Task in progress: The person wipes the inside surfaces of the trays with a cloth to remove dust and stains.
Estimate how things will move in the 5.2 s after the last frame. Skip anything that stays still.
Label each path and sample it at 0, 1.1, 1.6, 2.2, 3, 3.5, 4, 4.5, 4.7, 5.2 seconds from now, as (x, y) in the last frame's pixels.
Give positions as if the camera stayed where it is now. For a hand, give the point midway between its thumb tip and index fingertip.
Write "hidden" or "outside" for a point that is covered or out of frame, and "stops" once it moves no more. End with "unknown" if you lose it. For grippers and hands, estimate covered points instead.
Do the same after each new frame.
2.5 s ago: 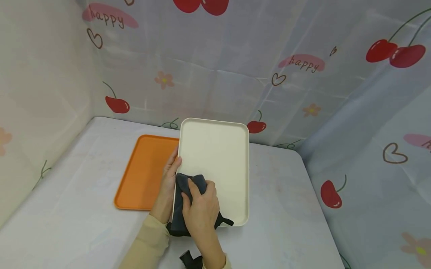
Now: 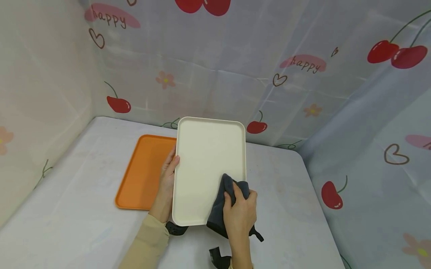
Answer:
dark gray cloth: (228, 205) (190, 212) (194, 212) (219, 209) (235, 210) (231, 210) (216, 211) (199, 213) (191, 213) (188, 217)
right hand: (231, 188) (187, 195) (189, 195) (218, 192) (236, 192) (232, 193) (216, 195) (196, 196) (188, 196) (184, 201)

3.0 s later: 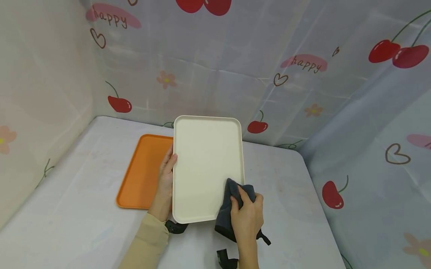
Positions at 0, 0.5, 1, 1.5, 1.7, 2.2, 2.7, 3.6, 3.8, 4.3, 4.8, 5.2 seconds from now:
cream rectangular tray: (208, 169) (208, 169) (208, 169) (210, 169) (210, 169) (211, 169) (211, 171) (209, 170) (209, 170) (207, 170) (210, 173) (216, 174)
dark gray cloth: (236, 209) (231, 210) (217, 211) (199, 212) (192, 212) (189, 216) (192, 219) (232, 217) (240, 217) (244, 215) (257, 213) (255, 213)
left hand: (177, 147) (177, 147) (177, 147) (178, 148) (179, 148) (180, 148) (180, 148) (179, 148) (179, 148) (177, 148) (183, 149) (196, 149)
right hand: (237, 191) (232, 193) (216, 194) (197, 196) (189, 196) (184, 201) (186, 205) (230, 201) (238, 202) (244, 199) (261, 198) (258, 198)

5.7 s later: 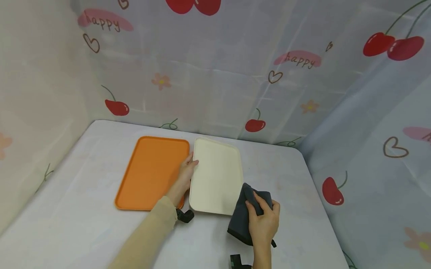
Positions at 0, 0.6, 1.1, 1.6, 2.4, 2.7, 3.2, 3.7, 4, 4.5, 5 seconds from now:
orange rectangular tray: (153, 173) (153, 173) (153, 173) (153, 173) (153, 173) (153, 173) (151, 172) (153, 172) (153, 172) (151, 170) (150, 161)
dark gray cloth: (250, 214) (245, 213) (244, 214) (242, 214) (239, 215) (238, 215) (236, 215) (235, 215) (235, 215) (235, 215) (237, 210)
left hand: (198, 156) (199, 158) (178, 153) (126, 151) (129, 160) (130, 162) (130, 160) (134, 158) (137, 154) (133, 153) (129, 143)
right hand: (254, 197) (249, 198) (247, 198) (245, 198) (242, 199) (240, 198) stops

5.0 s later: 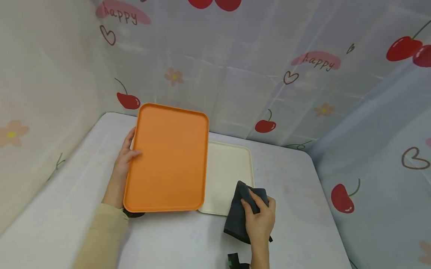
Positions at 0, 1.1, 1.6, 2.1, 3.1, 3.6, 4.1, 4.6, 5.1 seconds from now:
orange rectangular tray: (168, 159) (200, 168) (204, 168) (205, 169) (212, 175) (213, 176) (206, 171) (202, 168) (198, 165)
dark gray cloth: (246, 211) (245, 153) (241, 151) (236, 149) (206, 146) (203, 147) (201, 150) (213, 150) (232, 153)
left hand: (141, 139) (170, 143) (175, 145) (176, 145) (186, 150) (188, 151) (179, 147) (173, 145) (169, 143)
right hand: (248, 195) (249, 134) (245, 132) (239, 131) (208, 126) (202, 129) (199, 132) (214, 132) (235, 136)

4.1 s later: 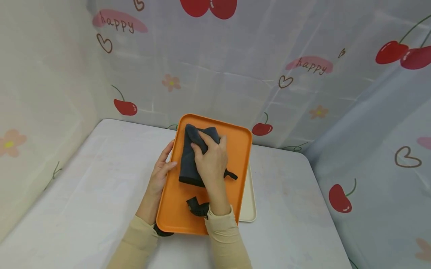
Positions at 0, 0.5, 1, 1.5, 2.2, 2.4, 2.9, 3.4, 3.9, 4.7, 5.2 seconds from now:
orange rectangular tray: (205, 175) (200, 172) (196, 170) (198, 170) (199, 170) (200, 170) (203, 172) (204, 172) (204, 172) (199, 169) (199, 169)
dark gray cloth: (199, 154) (211, 154) (230, 157) (230, 158) (218, 158) (209, 157) (190, 158) (187, 160) (192, 162) (230, 169) (229, 169)
left hand: (177, 151) (171, 149) (167, 148) (170, 149) (170, 148) (169, 147) (173, 148) (174, 149) (174, 149) (167, 147) (167, 147)
right hand: (197, 137) (212, 136) (232, 139) (234, 141) (221, 141) (211, 139) (190, 141) (185, 142) (189, 144) (231, 150) (232, 151)

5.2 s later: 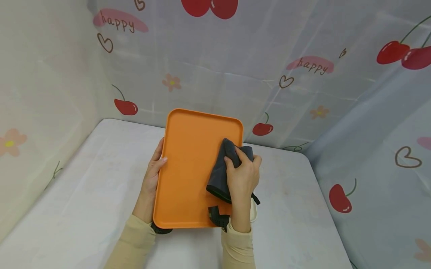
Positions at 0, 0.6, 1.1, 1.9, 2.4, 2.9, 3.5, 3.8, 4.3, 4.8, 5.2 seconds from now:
dark gray cloth: (230, 170) (224, 170) (208, 169) (182, 173) (184, 173) (194, 172) (220, 173) (228, 175) (225, 175) (214, 176) (197, 175)
right hand: (232, 152) (227, 152) (209, 151) (179, 155) (179, 156) (191, 155) (222, 155) (230, 157) (227, 157) (216, 158) (197, 157)

